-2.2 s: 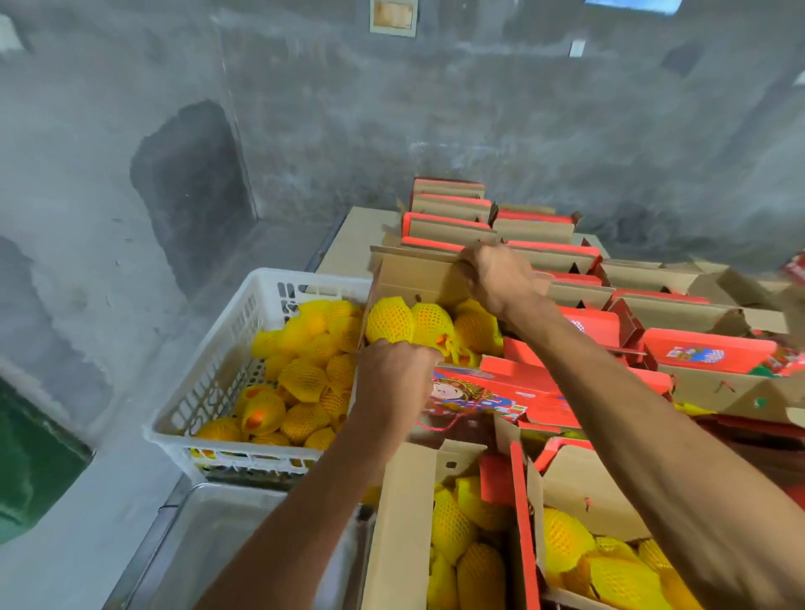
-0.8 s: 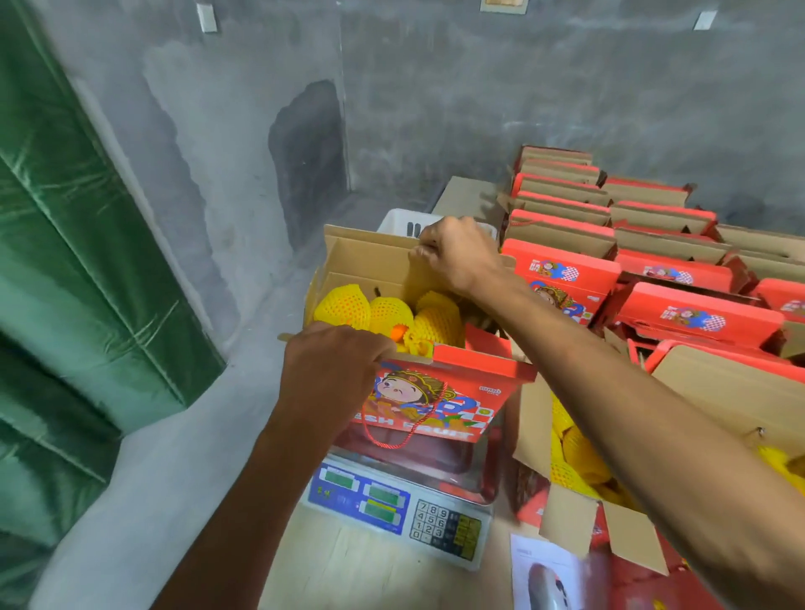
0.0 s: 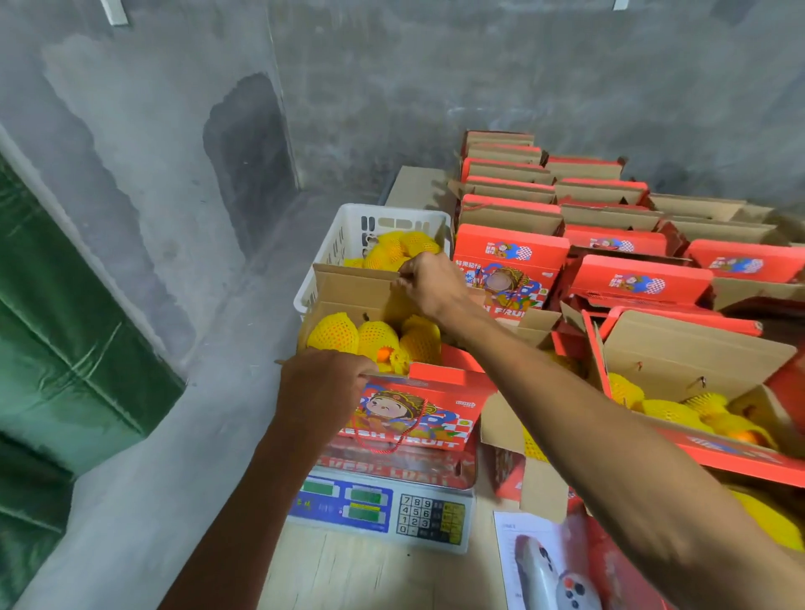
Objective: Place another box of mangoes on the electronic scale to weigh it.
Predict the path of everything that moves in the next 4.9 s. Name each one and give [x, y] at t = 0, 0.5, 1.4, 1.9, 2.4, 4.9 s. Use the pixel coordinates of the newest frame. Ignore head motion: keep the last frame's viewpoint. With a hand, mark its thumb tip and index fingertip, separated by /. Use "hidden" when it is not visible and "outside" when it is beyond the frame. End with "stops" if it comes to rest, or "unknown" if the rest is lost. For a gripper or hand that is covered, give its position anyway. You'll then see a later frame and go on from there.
red cardboard fruit box: [396, 367] [391, 374] [376, 381] [385, 370] stops
left hand: [372, 368]/[377, 363] [381, 394]/[376, 387] [222, 399]/[249, 401] [240, 396]/[259, 399] [232, 412]/[253, 412] [196, 446]/[198, 436]
right hand: [398, 278]/[401, 281] [410, 304]/[409, 282] [349, 331]/[355, 338] [324, 322]/[345, 327] [323, 327]/[337, 324] [346, 339]/[369, 319]

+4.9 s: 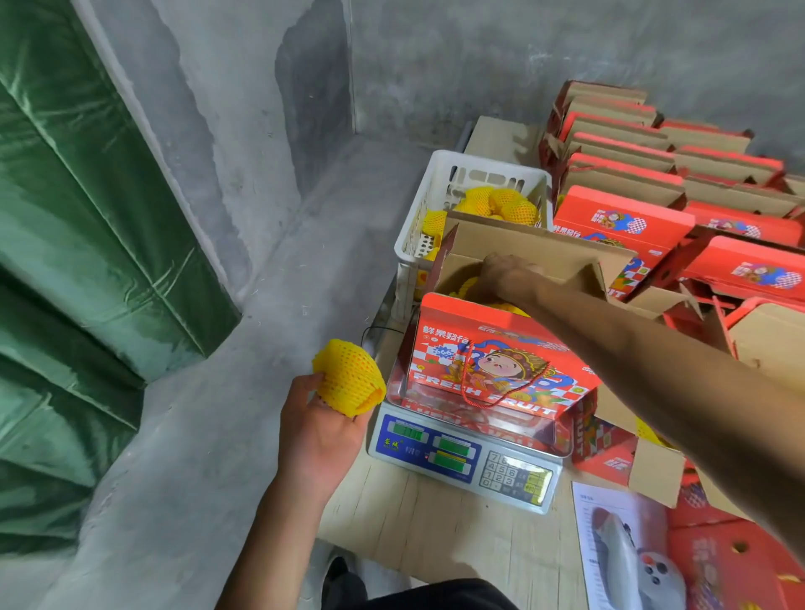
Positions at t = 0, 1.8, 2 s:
mango in yellow foam net: [348, 377] [326, 353] [329, 352]
left hand: [334, 377]/[337, 368] [335, 370]/[360, 360] [318, 351]/[354, 355]
right hand: [463, 293]/[484, 275] [421, 274]/[433, 289] [438, 259]/[452, 279]

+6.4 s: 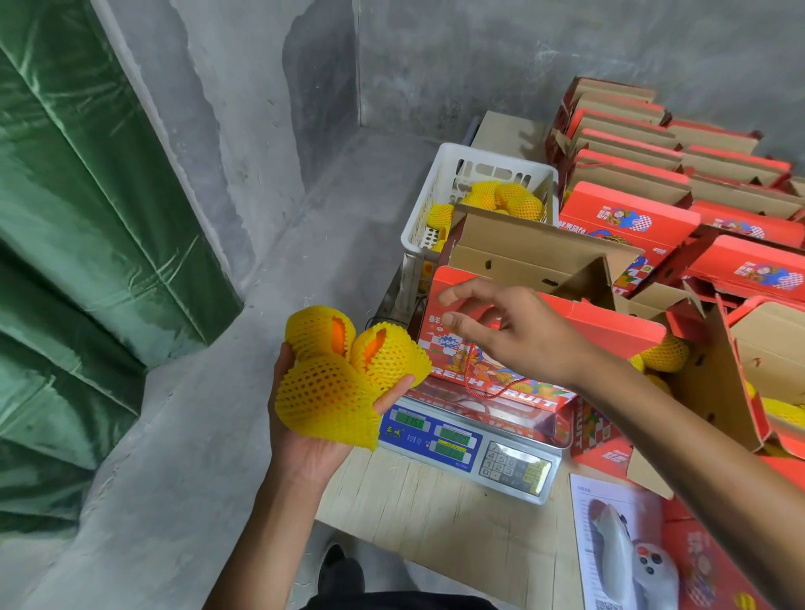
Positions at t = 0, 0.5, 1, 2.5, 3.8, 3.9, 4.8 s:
mango in yellow foam net: hidden [344, 239] [408, 100] hidden hidden hidden hidden
mango in yellow foam net: hidden [354, 300] [420, 138] [493, 235] hidden hidden hidden
mango in yellow foam net: hidden [414, 261] [458, 121] hidden hidden hidden hidden
mango in yellow foam net: hidden hidden hidden [557, 328] hidden hidden [535, 284]
right hand: [449, 318]/[441, 306] [425, 249]/[419, 234] [420, 147]/[447, 97] [506, 222]/[508, 230] unknown

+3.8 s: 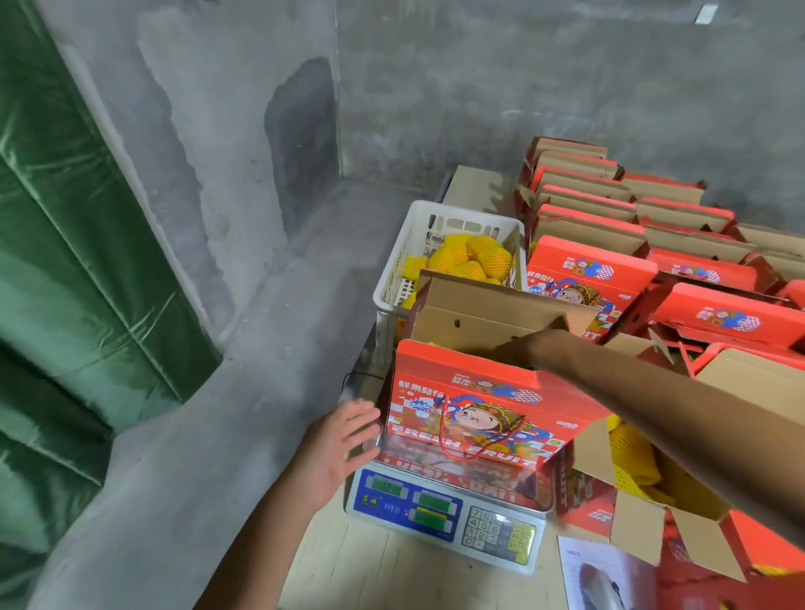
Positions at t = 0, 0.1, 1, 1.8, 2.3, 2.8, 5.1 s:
mango in yellow foam net: hidden hidden [504, 341] [444, 388] [449, 398] [403, 394] [324, 440]
left hand: [362, 403]/[373, 405] [364, 403]/[375, 406] [360, 423]/[372, 426] [387, 380]/[386, 396] [439, 390]/[435, 379] [398, 356]/[419, 373] [322, 401]/[347, 406]

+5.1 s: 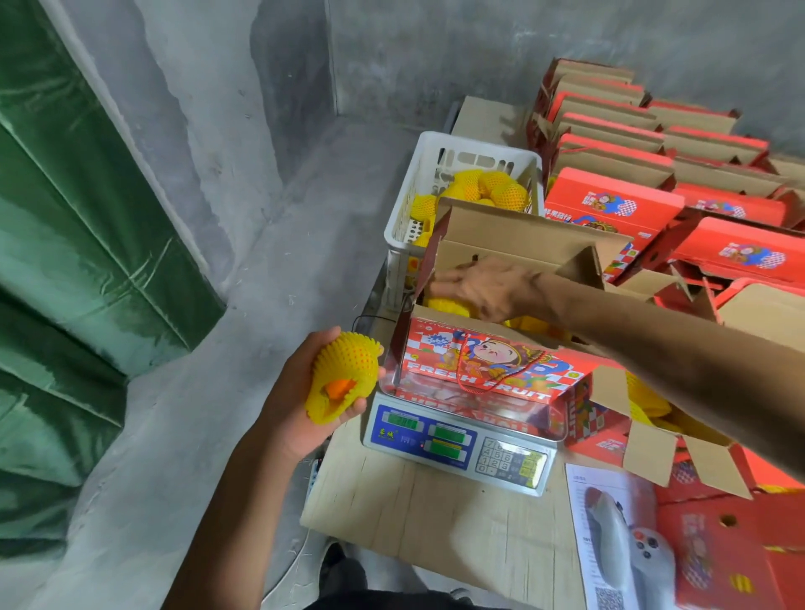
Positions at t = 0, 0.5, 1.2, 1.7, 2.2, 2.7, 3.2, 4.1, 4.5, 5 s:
mango in yellow foam net: [343, 375] [351, 381] [339, 294] [316, 207] [414, 176] [433, 206] [431, 203] [425, 178] [452, 188] [499, 288]
mango in yellow foam net: [450, 306] [482, 282] [429, 236] [360, 183] [466, 173] [480, 207] [464, 202] hidden hidden hidden
mango in yellow foam net: hidden hidden hidden hidden hidden hidden [470, 269] [478, 144] [527, 190] [542, 295]
left hand: [343, 333]/[367, 340] [367, 353]/[364, 335] [322, 260]/[331, 281] [300, 180]/[352, 195] [423, 154]/[417, 167] [443, 218]/[434, 190] [442, 215]/[428, 184] [443, 176]/[433, 159] [478, 208]/[472, 156] [486, 306]/[499, 267]
right hand: [466, 305]/[434, 280] [476, 314]/[485, 261] [416, 262]/[423, 211] [347, 210]/[360, 155] [457, 192]/[470, 165] [461, 191]/[494, 210] [448, 262]/[441, 238] [472, 149]/[484, 128] [510, 188]/[529, 169] [529, 317]/[542, 262]

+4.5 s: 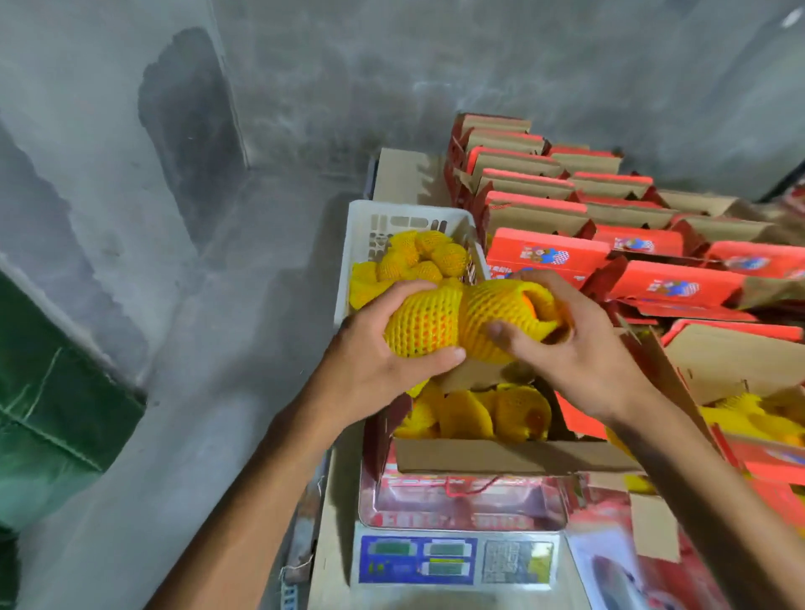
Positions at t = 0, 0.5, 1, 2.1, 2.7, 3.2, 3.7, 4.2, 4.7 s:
mango in yellow foam net: [424, 325] [483, 401] [467, 421] hidden [479, 429] [466, 412] [475, 414] [475, 384] [482, 382]
mango in yellow foam net: [508, 319] [528, 399] [513, 423] hidden hidden hidden hidden hidden hidden
left hand: [461, 350]/[437, 282] [474, 426]/[477, 375] [476, 433]/[463, 378] [513, 424]/[495, 391] [491, 431]/[467, 407] [463, 435]/[445, 402] [473, 435]/[440, 395] [490, 417]/[468, 363] [498, 416]/[474, 355]
right hand: [493, 326]/[502, 290] [521, 429]/[518, 360] [491, 425]/[496, 372] [497, 416]/[488, 385] [473, 419]/[497, 405] [478, 404]/[493, 386] [490, 385]/[498, 375] [484, 381]/[495, 359] [488, 386]/[496, 360]

